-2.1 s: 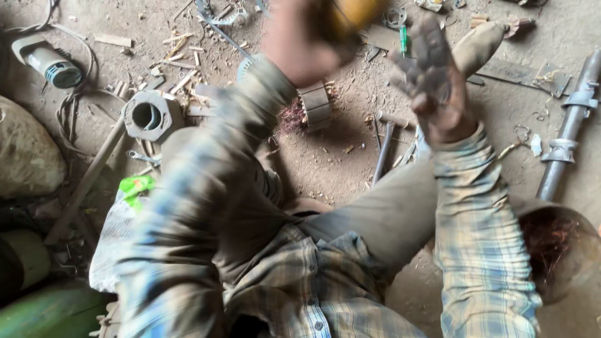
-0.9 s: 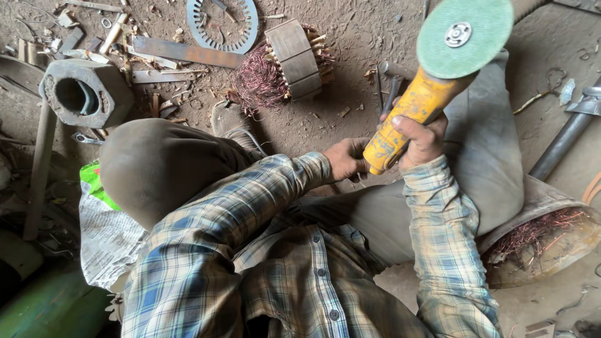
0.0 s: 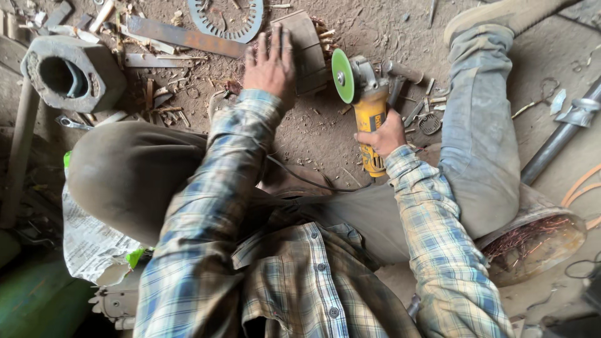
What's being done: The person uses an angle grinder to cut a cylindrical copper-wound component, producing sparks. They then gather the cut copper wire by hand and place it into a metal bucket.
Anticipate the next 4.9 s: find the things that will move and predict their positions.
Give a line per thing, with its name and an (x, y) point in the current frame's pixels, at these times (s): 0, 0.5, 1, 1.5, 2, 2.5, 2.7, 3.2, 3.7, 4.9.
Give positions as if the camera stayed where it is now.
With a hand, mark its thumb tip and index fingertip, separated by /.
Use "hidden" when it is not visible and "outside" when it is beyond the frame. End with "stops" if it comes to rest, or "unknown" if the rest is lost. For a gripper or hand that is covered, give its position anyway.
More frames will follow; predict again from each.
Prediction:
yellow angle grinder with green disc: (369, 110) (365, 110) (364, 108) (364, 114) (365, 110) (367, 111) (366, 111) (365, 106) (369, 107) (354, 116)
cylindrical copper-wound stator: (294, 55) (296, 59) (297, 64) (300, 66) (301, 60) (302, 61) (302, 62) (300, 64) (302, 61) (280, 80)
left hand: (275, 72)/(284, 27) (282, 71)/(292, 38) (288, 76)/(295, 44) (294, 72)/(299, 45) (296, 64)/(299, 37) (294, 68)/(301, 38) (295, 69)/(300, 40) (295, 69)/(298, 41) (294, 66)/(300, 38) (288, 112)/(261, 58)

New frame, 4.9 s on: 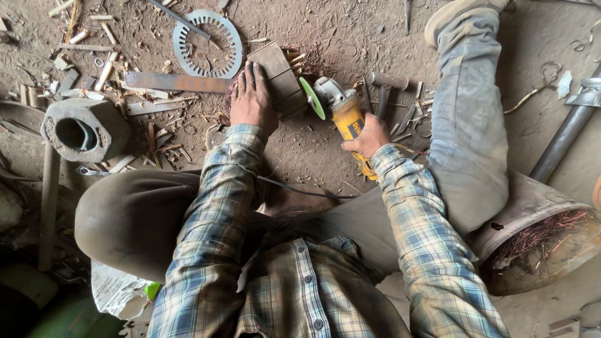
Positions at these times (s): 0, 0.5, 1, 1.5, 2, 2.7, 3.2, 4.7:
yellow angle grinder with green disc: (347, 118) (350, 117) (357, 122) (360, 119) (362, 115) (367, 113) (366, 110) (346, 114)
cylindrical copper-wound stator: (274, 83) (272, 87) (290, 82) (293, 86) (296, 86) (297, 87) (301, 81) (283, 101)
left hand: (279, 115)/(252, 62) (257, 105)/(252, 61) (288, 112)/(274, 60) (279, 98)/(284, 62) (284, 95)/(289, 64) (288, 93)/(292, 65) (290, 92)/(293, 60) (290, 133)/(263, 87)
right hand: (344, 145)/(358, 127) (345, 145)/(359, 128) (347, 147)/(361, 128) (349, 144)/(361, 129) (350, 141)/(361, 125) (354, 141)/(372, 121) (354, 137)/(365, 120) (349, 143)/(358, 123)

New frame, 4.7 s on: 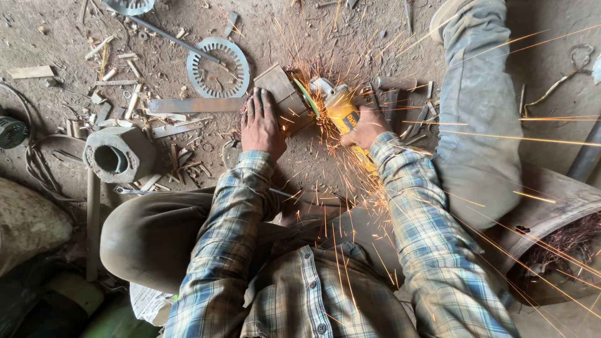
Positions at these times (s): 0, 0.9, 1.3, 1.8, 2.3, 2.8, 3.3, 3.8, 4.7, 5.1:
yellow angle grinder with green disc: (343, 113) (348, 113) (374, 112) (364, 113) (365, 114) (362, 111) (369, 104) (355, 109) (357, 109) (363, 107)
cylindrical copper-wound stator: (279, 101) (282, 91) (293, 77) (285, 62) (287, 65) (288, 69) (288, 69) (284, 67) (280, 68) (272, 42)
left hand: (287, 132)/(259, 89) (291, 123)/(265, 77) (287, 102)/(274, 46) (287, 93)/(265, 25) (290, 95)/(271, 23) (293, 99)/(274, 29) (293, 97)/(274, 27) (291, 92)/(270, 24) (286, 94)/(266, 20) (270, 64)/outside
right hand: (346, 141)/(356, 121) (349, 145)/(359, 127) (362, 139)/(372, 123) (352, 139)/(368, 119) (354, 140)/(371, 122) (351, 138)/(364, 121) (358, 128)/(373, 116) (341, 132)/(350, 116) (345, 133)/(353, 120) (346, 134)/(357, 118)

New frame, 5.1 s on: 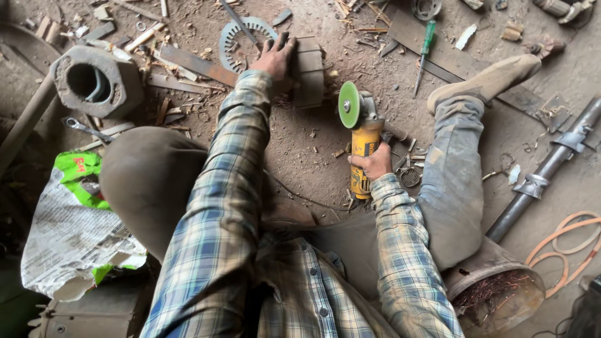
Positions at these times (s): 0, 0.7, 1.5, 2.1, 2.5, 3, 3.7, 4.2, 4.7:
yellow angle grinder with green disc: (365, 138) (354, 132) (351, 134) (349, 131) (350, 132) (348, 128) (348, 132) (347, 133) (344, 126)
left hand: (297, 89)/(294, 36) (304, 98)/(297, 32) (300, 104)/(296, 38) (301, 101)/(298, 36) (302, 101)/(301, 37) (299, 99)/(299, 35) (300, 96)/(298, 31) (297, 97)/(297, 32) (293, 93)/(290, 27)
right hand: (350, 158)/(357, 147) (343, 153)/(356, 139) (338, 152)/(351, 142) (334, 148)/(344, 139) stops

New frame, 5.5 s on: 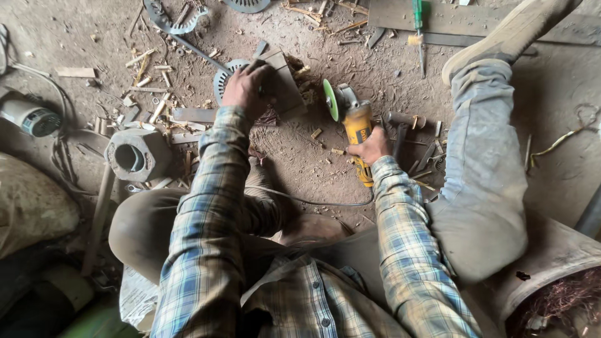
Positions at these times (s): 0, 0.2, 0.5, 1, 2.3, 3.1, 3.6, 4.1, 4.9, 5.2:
yellow angle grinder with green disc: (357, 125) (353, 122) (351, 122) (349, 130) (334, 129) (322, 119) (323, 123) (357, 99) (422, 94) (422, 93)
cylindrical copper-wound stator: (277, 86) (281, 76) (285, 67) (290, 78) (274, 92) (264, 109) (260, 111) (257, 104) stops
left hand: (273, 103)/(270, 61) (279, 101)/(277, 58) (286, 99)/(271, 40) (278, 76)/(283, 45) (281, 125)/(256, 63) (274, 142)/(235, 88) (269, 144)/(230, 92) (267, 128)/(243, 120) (274, 126)/(266, 128) (274, 126)/(271, 127)
right hand: (349, 149)/(366, 136) (343, 147)/(358, 136) (340, 146)/(356, 133) (336, 153)/(353, 137) (332, 157)/(348, 138) (334, 146)/(340, 126) (333, 152)/(342, 130) (351, 128)/(360, 116) (402, 129)/(409, 111) (405, 126)/(410, 110)

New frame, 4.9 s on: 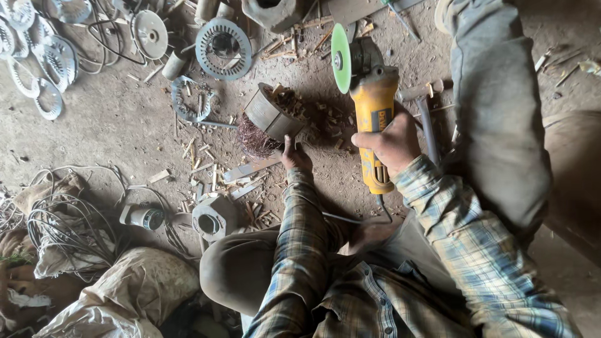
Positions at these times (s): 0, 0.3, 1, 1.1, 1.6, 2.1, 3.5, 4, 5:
yellow angle grinder with green disc: (374, 103) (379, 100) (369, 114) (366, 122) (367, 132) (366, 137) (365, 138) (375, 131) (375, 133)
cylindrical copper-wound stator: (272, 115) (273, 117) (297, 124) (298, 126) (307, 102) (307, 102) (310, 102) (313, 104) (316, 97)
left hand: (285, 138)/(283, 139) (286, 137)/(288, 137) (286, 133)/(293, 140) (289, 131)/(293, 143) (306, 128)/(294, 79) (307, 126)/(301, 79) (314, 134)/(301, 83) (312, 128)/(300, 78) (316, 124)/(307, 70)
right hand: (356, 140)/(365, 120) (363, 136)/(371, 118) (363, 143)/(373, 134) (363, 150)/(372, 134) (359, 157)/(375, 141) (357, 162)/(370, 146) (351, 163)/(370, 143) (366, 150)/(384, 134) (364, 156)/(380, 142)

